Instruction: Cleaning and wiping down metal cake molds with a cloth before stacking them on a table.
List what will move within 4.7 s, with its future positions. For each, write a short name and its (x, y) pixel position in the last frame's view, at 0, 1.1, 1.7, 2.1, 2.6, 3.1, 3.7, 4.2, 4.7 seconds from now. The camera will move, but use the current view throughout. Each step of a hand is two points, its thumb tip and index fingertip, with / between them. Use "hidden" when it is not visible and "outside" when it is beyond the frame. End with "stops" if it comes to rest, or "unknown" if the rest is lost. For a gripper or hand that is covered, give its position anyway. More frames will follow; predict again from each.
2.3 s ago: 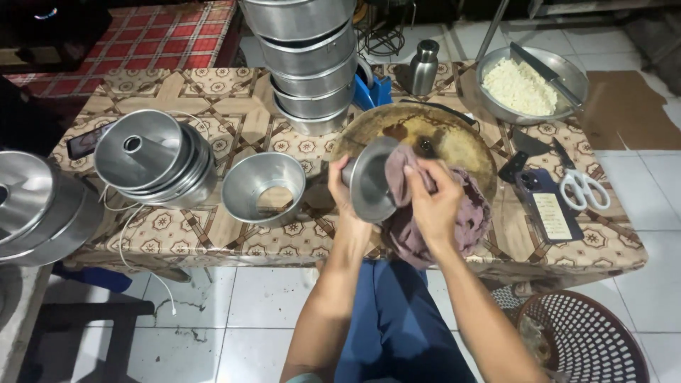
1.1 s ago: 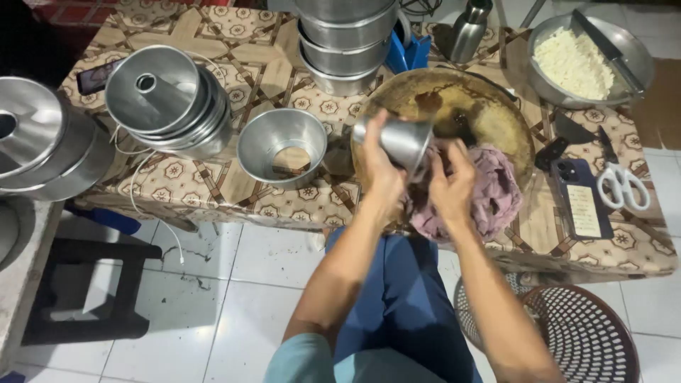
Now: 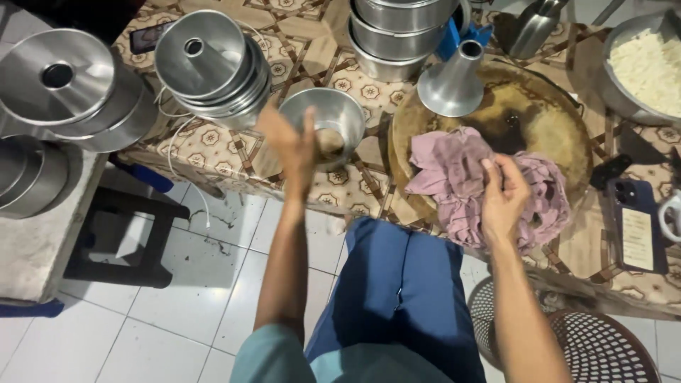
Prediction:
pink cloth: (484, 186) (562, 151) (529, 169) (517, 162) (523, 167) (512, 169) (521, 172) (505, 171) (520, 184)
round metal cake mold: (322, 128) (396, 150) (448, 176) stops
left hand: (323, 109)/(286, 98) (333, 152)/(335, 123) (420, 157)/(408, 138) (412, 160)/(413, 140) (405, 156)/(410, 143) (406, 156)/(413, 142) (406, 157)/(413, 143) (404, 154)/(410, 142) (410, 152)/(413, 149)
right hand: (487, 161)/(486, 155) (630, 116)/(634, 91) (456, 159)/(463, 157) (444, 185)/(439, 176) (452, 184)/(447, 169) (453, 213)/(445, 215) (429, 187)/(425, 185) (427, 204)/(421, 203) (432, 169)/(434, 162)

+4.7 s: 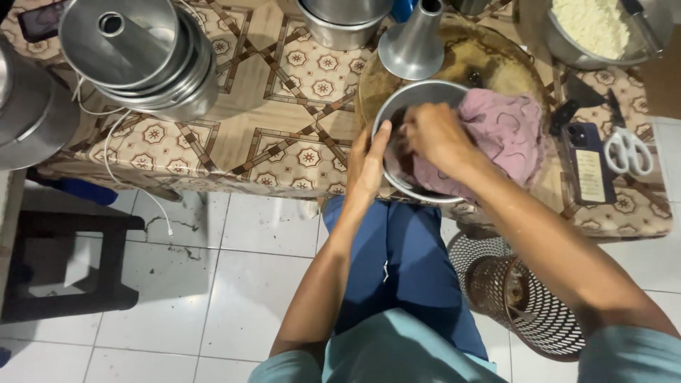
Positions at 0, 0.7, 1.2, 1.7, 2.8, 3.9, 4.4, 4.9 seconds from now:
pink cloth: (495, 138) (514, 150) (512, 147) (524, 151) (506, 153) (533, 145) (506, 153) (529, 145)
round metal cake mold: (430, 140) (455, 121) (464, 118) (473, 116) (473, 118) (463, 117) (465, 115) (469, 115)
left hand: (390, 118)/(390, 115) (454, 137)/(440, 90) (465, 133)/(452, 88) (476, 127)/(463, 83) (475, 138)/(471, 78) (466, 147)/(447, 85) (460, 155)/(443, 98) (462, 148)/(462, 81)
right hand: (408, 135)/(408, 127) (451, 129)/(441, 115) (432, 156)/(427, 155) (439, 141)/(431, 134) (419, 173)/(425, 172) (449, 131)/(450, 127) (427, 171)/(426, 167) (450, 140)/(449, 135)

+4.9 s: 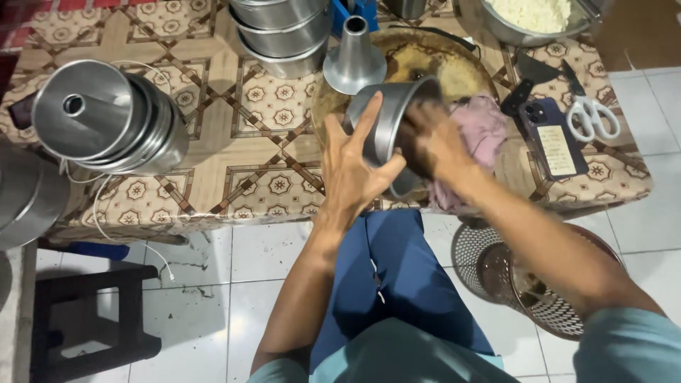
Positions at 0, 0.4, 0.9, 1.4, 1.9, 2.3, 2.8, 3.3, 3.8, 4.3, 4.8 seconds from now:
pink cloth: (473, 138) (481, 141) (465, 145) (451, 149) (448, 147) (446, 141) (463, 137) (442, 152) (448, 137) (454, 136) (469, 169)
round metal cake mold: (394, 126) (397, 130) (392, 127) (390, 145) (387, 133) (386, 141) (376, 148) (380, 130) (371, 166) (373, 161) (389, 143)
left hand: (398, 156)/(378, 97) (400, 156)/(382, 93) (411, 132)/(378, 90) (350, 131)/(372, 158) (340, 134)/(371, 150) (355, 139)/(379, 154) (313, 147)/(344, 138) (328, 166)/(352, 153) (320, 159)/(337, 152) (324, 153)/(339, 150) (398, 165)/(390, 165)
right hand: (399, 147)/(399, 142) (408, 149)/(405, 142) (412, 193)/(416, 186) (391, 168)/(399, 131) (379, 181)/(368, 152) (378, 165)/(373, 145) (455, 102)/(419, 96) (356, 204)/(344, 178) (353, 114)/(348, 113) (371, 98)/(369, 108) (502, 109)/(488, 124)

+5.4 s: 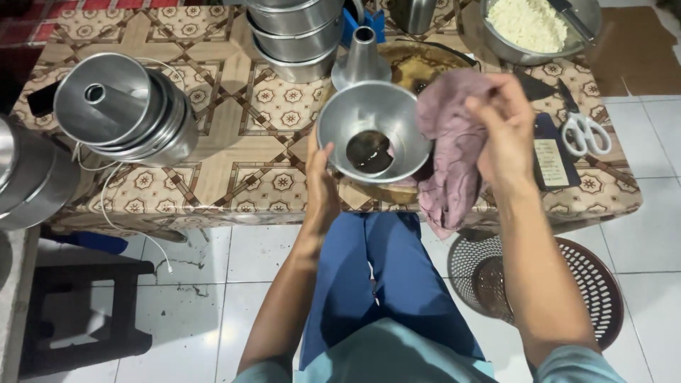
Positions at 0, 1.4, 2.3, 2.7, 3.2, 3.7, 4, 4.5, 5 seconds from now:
pink cloth: (452, 149) (460, 155) (431, 140) (460, 179) (438, 183) (438, 176) (437, 173) (441, 174) (435, 175)
metal cone insert of a cake mold: (362, 60) (362, 60) (362, 60) (362, 60) (362, 60) (362, 60) (362, 60) (357, 48) (270, 107)
round metal cake mold: (375, 132) (410, 115) (395, 108) (401, 121) (346, 119) (265, 116) (262, 109) stops
left hand: (333, 147)/(325, 113) (404, 109)/(410, 82) (415, 104)/(411, 84) (418, 110)/(411, 85) (323, 100)/(319, 80) (237, 125)/(225, 127) (312, 79)/(285, 55) (364, 37)/(339, 16) (280, 103)/(254, 90)
right hand: (465, 101)/(474, 81) (387, 159)/(382, 158) (434, 100)/(427, 87) (411, 132)/(407, 127) (437, 138)/(435, 134) (428, 141)/(427, 138) (426, 139)/(424, 136) stops

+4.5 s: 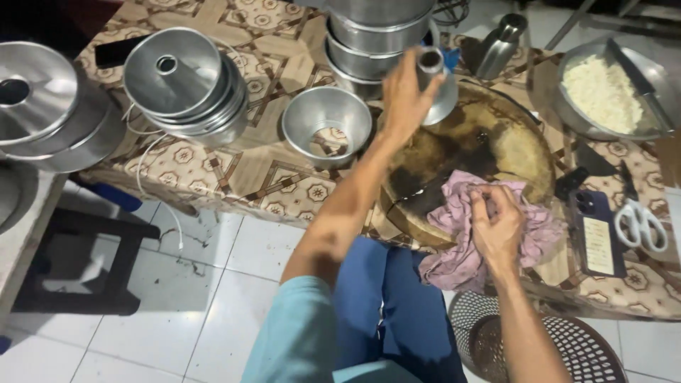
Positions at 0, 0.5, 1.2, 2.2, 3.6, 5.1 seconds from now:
metal cone insert of a cake mold: (432, 85) (325, 120) (325, 122) (267, 41) (294, 9) (294, 9)
round metal cake mold: (327, 126) (327, 126) (327, 126) (274, 44) (293, 23) (293, 23)
metal cone insert of a cake mold: (170, 69) (170, 69) (170, 69) (170, 69) (168, 65) (321, 139)
round metal cake mold: (173, 72) (173, 72) (173, 72) (173, 72) (169, 69) (323, 146)
left hand: (440, 76)/(421, 50) (335, 117)/(313, 99) (346, 156)/(321, 125) (277, 75)/(267, 68) (192, 104)/(200, 97) (329, 141)/(308, 125)

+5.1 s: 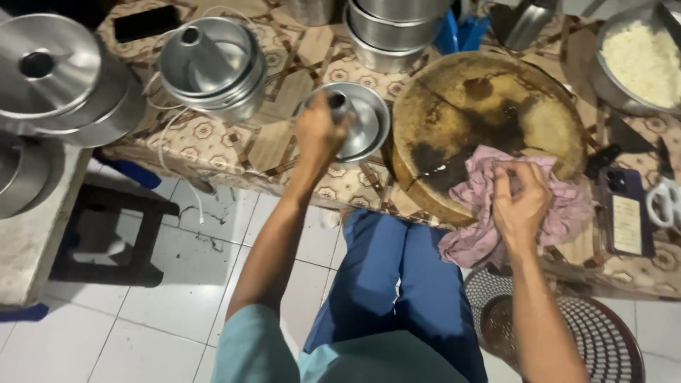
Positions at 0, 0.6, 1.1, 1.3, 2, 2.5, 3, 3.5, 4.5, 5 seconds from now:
pink cloth: (509, 207) (505, 197) (509, 195) (512, 191) (527, 181) (518, 195) (511, 187) (519, 182) (523, 187) (526, 187)
metal cone insert of a cake mold: (345, 113) (470, 139) (467, 122) (467, 121) (463, 122) (455, 132) (454, 119) (451, 119) (445, 120) (465, 133)
left hand: (353, 114)/(332, 98) (478, 139)/(484, 94) (491, 114)/(478, 100) (492, 111)/(481, 100) (486, 115)/(461, 72) (468, 100)/(451, 72) (482, 95)/(469, 97) (481, 94)/(469, 97) (459, 124)/(442, 86) (474, 138)/(465, 100)
right hand: (503, 172)/(504, 170) (574, 126)/(571, 122) (480, 125)/(473, 114) (495, 140)/(493, 111) (537, 77)/(486, 78) (468, 154)/(472, 135) (490, 104)/(477, 101) (483, 128)/(482, 116) (460, 142)/(458, 136) (489, 99)/(481, 92)

